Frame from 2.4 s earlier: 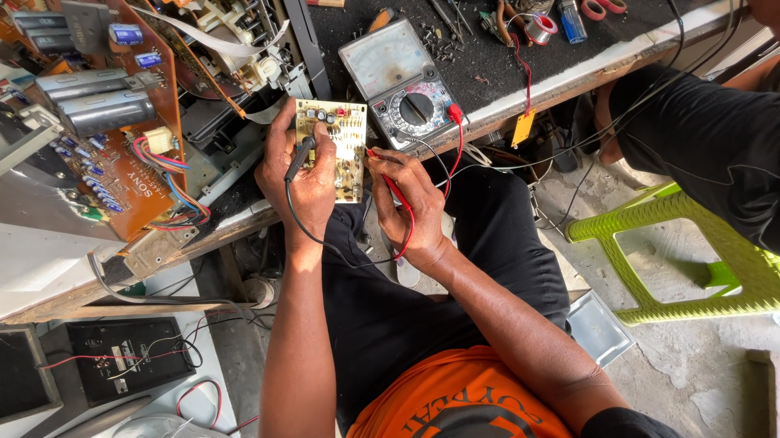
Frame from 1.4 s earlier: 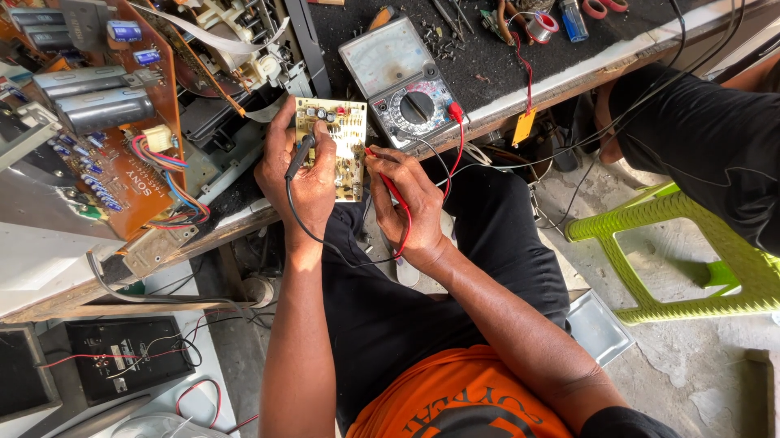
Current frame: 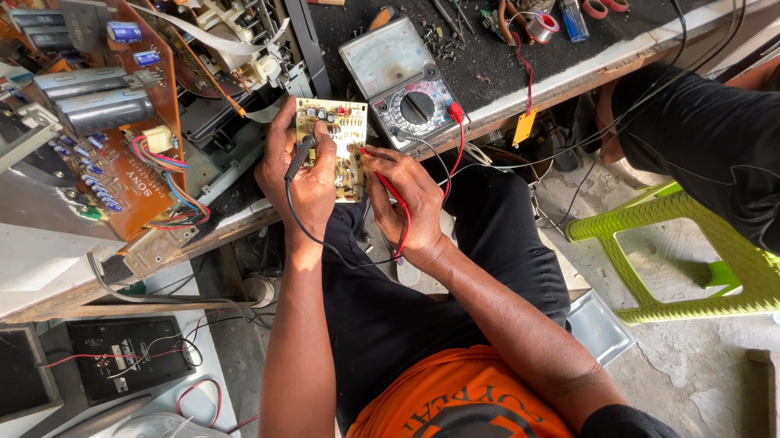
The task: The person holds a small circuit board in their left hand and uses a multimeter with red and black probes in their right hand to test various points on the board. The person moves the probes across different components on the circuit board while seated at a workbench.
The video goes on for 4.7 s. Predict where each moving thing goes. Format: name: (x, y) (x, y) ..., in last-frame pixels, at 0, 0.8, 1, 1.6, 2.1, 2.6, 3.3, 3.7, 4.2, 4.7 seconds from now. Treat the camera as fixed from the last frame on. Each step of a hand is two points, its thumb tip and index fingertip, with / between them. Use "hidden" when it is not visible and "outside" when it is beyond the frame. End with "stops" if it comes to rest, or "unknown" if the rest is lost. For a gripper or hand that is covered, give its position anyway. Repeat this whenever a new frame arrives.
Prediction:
right hand: (366, 173)/(362, 162) (361, 172)/(355, 164) (360, 171)/(356, 162) (361, 173)/(355, 164) (361, 169)/(355, 161) (362, 170)/(358, 160) (352, 170)/(346, 161) (362, 167)/(356, 160) (356, 169)/(349, 161) (351, 169)/(348, 163)

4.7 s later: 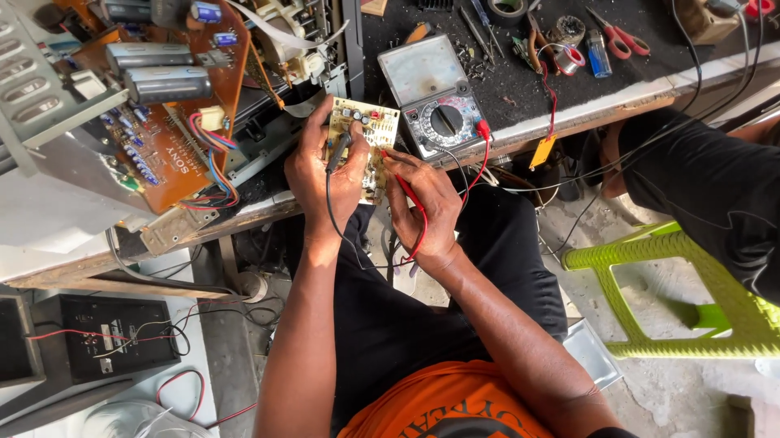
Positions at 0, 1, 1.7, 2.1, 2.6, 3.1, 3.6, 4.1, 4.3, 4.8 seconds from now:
red multimeter probe: (402, 183) (404, 183) (429, 181) (431, 178) (423, 175) stops
right hand: (384, 172)/(381, 166) (387, 171)/(383, 164) (412, 170)/(413, 160) (413, 165)/(414, 157) (408, 163)/(406, 154) stops

